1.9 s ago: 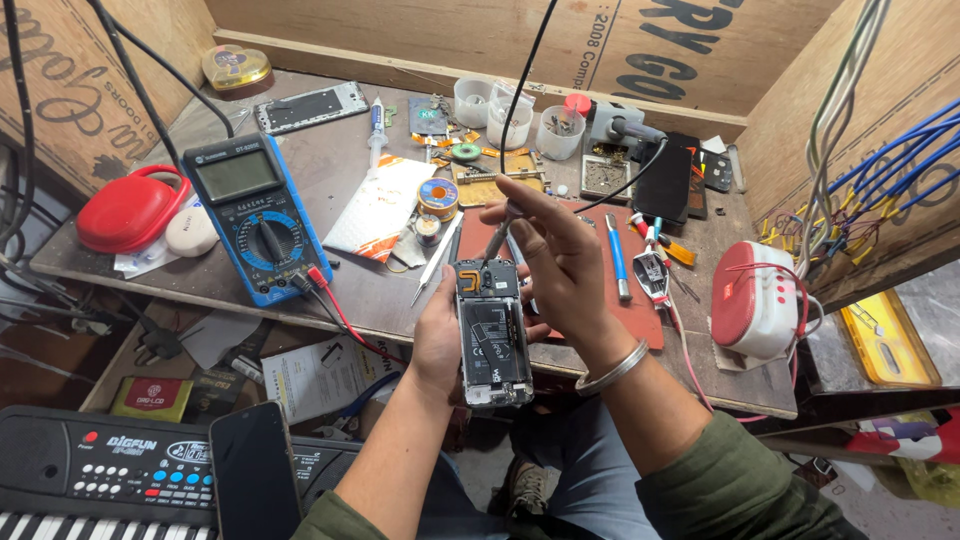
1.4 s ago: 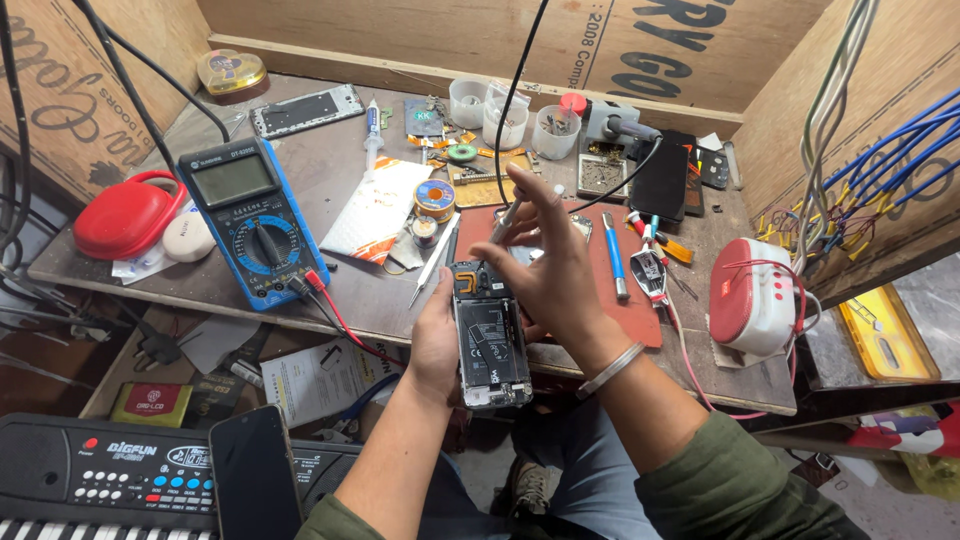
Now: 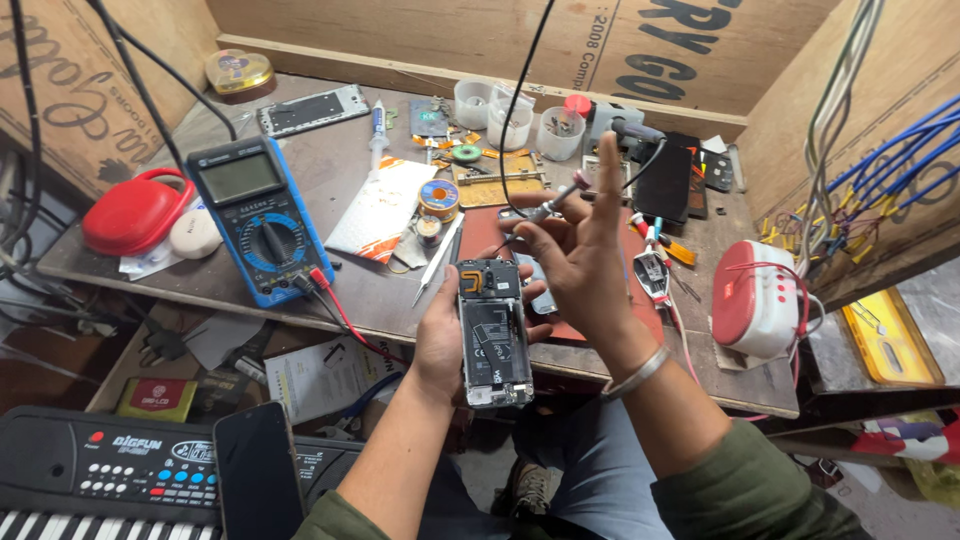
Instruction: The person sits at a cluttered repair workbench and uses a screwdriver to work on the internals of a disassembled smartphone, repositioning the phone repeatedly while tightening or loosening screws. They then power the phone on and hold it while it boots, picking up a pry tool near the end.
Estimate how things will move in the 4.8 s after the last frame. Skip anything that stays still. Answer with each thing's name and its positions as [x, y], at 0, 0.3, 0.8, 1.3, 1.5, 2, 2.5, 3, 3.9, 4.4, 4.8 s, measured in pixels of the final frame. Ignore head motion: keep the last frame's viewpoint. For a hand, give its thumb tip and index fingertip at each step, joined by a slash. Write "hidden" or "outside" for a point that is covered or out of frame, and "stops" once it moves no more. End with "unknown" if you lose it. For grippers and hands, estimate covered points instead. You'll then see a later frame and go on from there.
silver precision screwdriver with pink cap: [540, 212] [515, 215] [503, 229] [493, 235] [491, 235] [498, 230] [499, 222] [603, 239] [526, 260] [499, 261] [481, 278]
left hand: [446, 265]/[507, 251] [447, 263]/[517, 271] [449, 262]/[509, 269] [449, 262]/[512, 247] [447, 270]/[507, 252] [450, 264]/[515, 253] [450, 268]/[512, 267] [445, 267]/[499, 250] [446, 265]/[503, 256] [449, 268]/[501, 266] [447, 268]/[501, 267]
right hand: [527, 230]/[598, 146] [496, 236]/[538, 151] [495, 246]/[514, 170] [490, 235]/[486, 181] [498, 223]/[488, 172] [494, 234]/[497, 178] [477, 250]/[506, 166] [568, 262]/[589, 209] [514, 282]/[566, 198] [487, 284]/[517, 211] [480, 298]/[494, 234]

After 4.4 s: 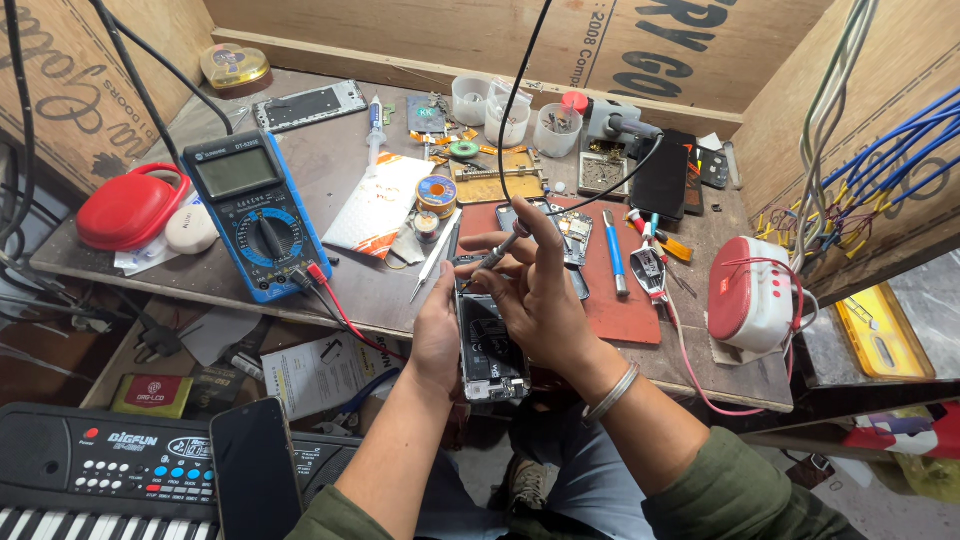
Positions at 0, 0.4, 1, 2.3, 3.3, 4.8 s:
silver precision screwdriver with pink cap: [497, 255] [479, 271] [467, 273] [477, 265] [611, 237] [505, 271]
right hand: [485, 278]/[515, 205] [478, 292]/[491, 227] [471, 260]/[466, 215] [474, 274]/[478, 214] [595, 241]/[598, 235] [504, 280]/[498, 235]

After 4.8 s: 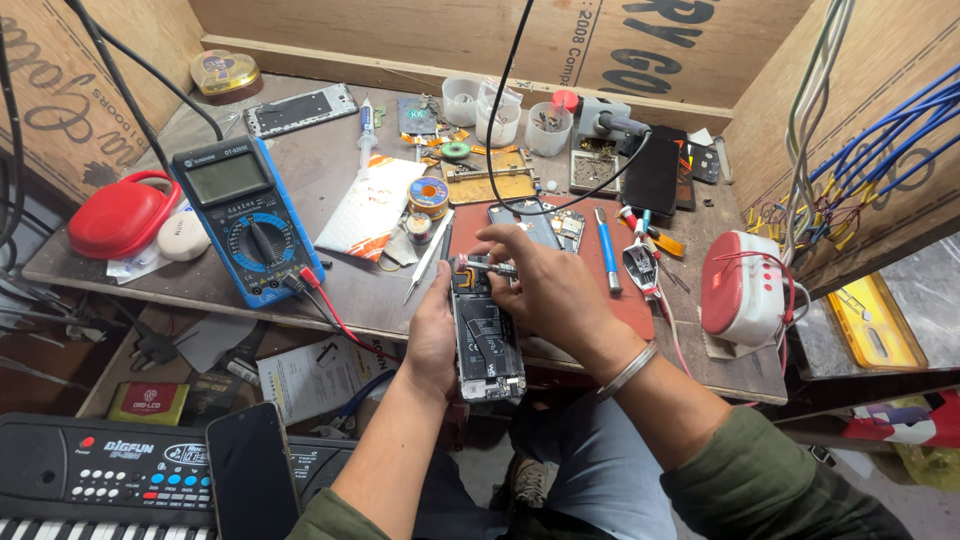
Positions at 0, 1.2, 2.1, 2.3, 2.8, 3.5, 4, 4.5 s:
silver precision screwdriver with pink cap: [497, 268] [593, 237] [556, 214] [551, 213] [548, 223] [540, 233] stops
black motherboard cover plate with orange marking: [474, 279] [484, 278] [491, 283] [493, 285] [493, 287] stops
right hand: [495, 277]/[489, 232] [606, 213]/[577, 245] [536, 240]/[537, 226] [537, 237]/[532, 224] [534, 248]/[528, 242] [531, 257]/[525, 250] [534, 247]/[530, 240] [532, 247]/[525, 247]

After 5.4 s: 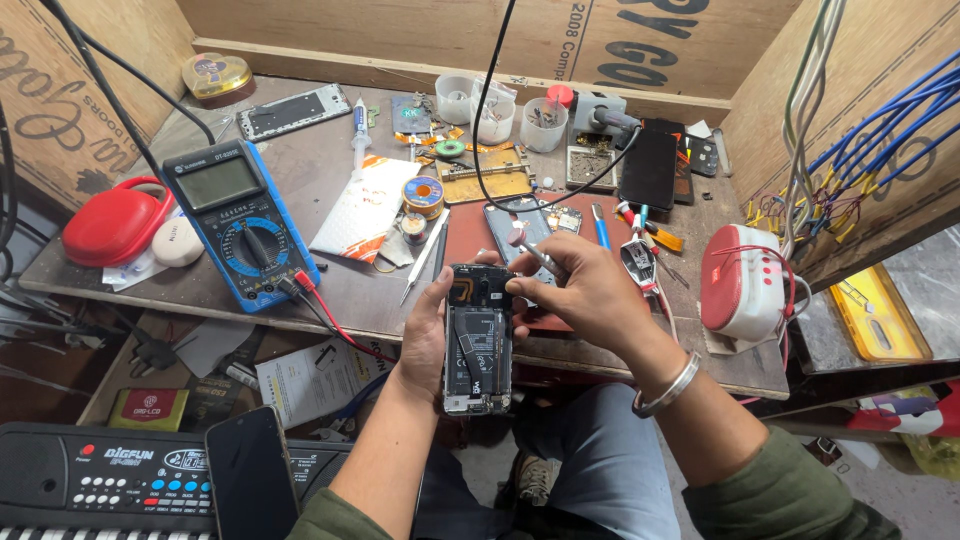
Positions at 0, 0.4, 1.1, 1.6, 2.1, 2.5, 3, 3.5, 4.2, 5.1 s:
silver precision screwdriver with pink cap: [540, 258] [541, 257] [542, 244] [544, 234] [547, 241] [514, 279] [509, 278] [510, 275] [525, 282] [515, 277]
left hand: [444, 270]/[493, 258] [431, 259]/[494, 255] [425, 259]/[493, 255] [430, 259]/[505, 261] [433, 259]/[507, 260] [436, 262]/[490, 269] [437, 262]/[492, 270] [438, 263]/[495, 270] [436, 266]/[501, 271] [442, 265]/[509, 277]
right hand: [513, 290]/[518, 272] [515, 288]/[516, 283] [516, 273]/[508, 271] [507, 248]/[511, 242] [513, 263]/[516, 261] [499, 307]/[497, 300] [502, 309]/[493, 300] [500, 310]/[502, 298] [517, 309]/[508, 298] [513, 306]/[515, 296]

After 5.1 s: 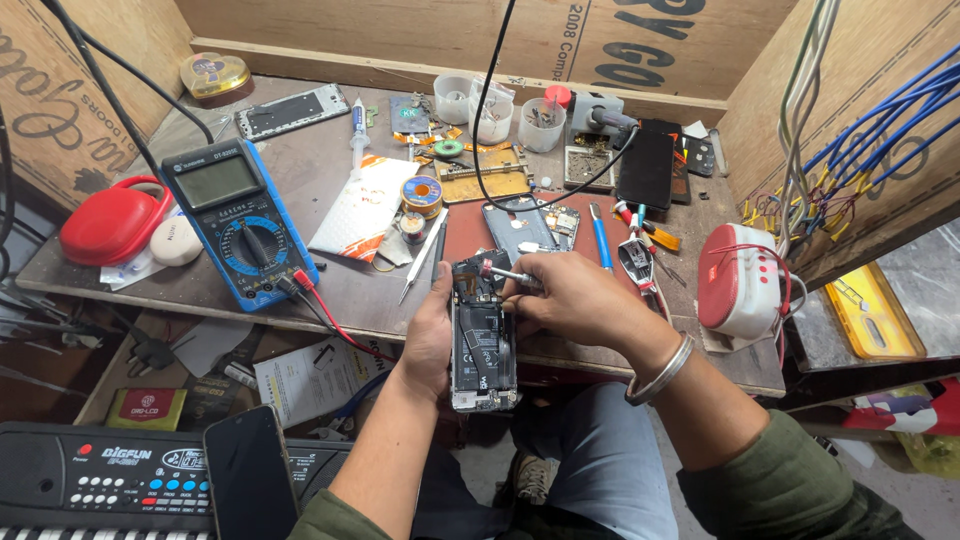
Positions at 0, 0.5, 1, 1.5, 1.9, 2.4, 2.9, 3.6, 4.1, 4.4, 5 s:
silver precision screwdriver with pink cap: [514, 274] [514, 278] [511, 277] [528, 285] [523, 305] [539, 310] [532, 369] [535, 368] [543, 350] [518, 335] [514, 328]
right hand: [513, 303]/[514, 294] [512, 305]/[506, 299] [510, 304]/[510, 295] [516, 306]/[514, 299] [504, 337]/[508, 294] [506, 349]/[518, 327] [508, 378]/[510, 371] [509, 376]/[510, 369] [530, 347]/[524, 315] [507, 340]/[503, 304] [507, 341]/[503, 303]

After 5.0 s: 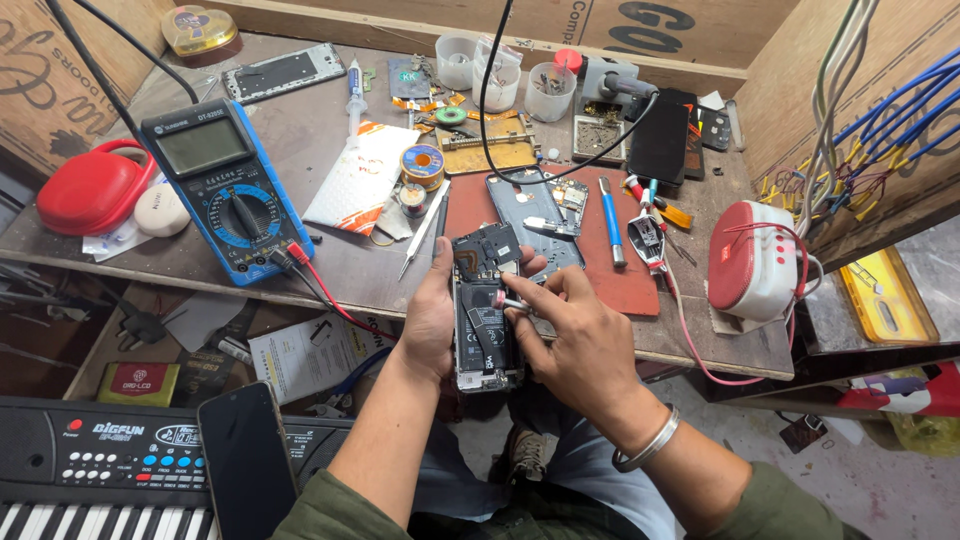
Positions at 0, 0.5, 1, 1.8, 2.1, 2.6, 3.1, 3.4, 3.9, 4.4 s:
silver precision screwdriver with pink cap: [519, 305] [520, 307] [514, 308] [517, 307] [519, 305] [519, 303] [525, 256] [519, 270] [514, 265] [516, 261]
left hand: [438, 233]/[525, 248] [434, 235]/[522, 247] [434, 235]/[520, 249] [437, 235]/[523, 249] [440, 234]/[523, 252] [439, 235]/[515, 250] [442, 233]/[509, 248] [436, 231]/[501, 246] [434, 228]/[504, 225] [475, 262]/[522, 252]
right hand: [512, 318]/[508, 279] [514, 316]/[506, 278] [512, 319]/[504, 273] [514, 317]/[502, 278] [512, 317]/[501, 279] [515, 312]/[501, 268] [505, 287]/[487, 231] [499, 288]/[487, 257] stops

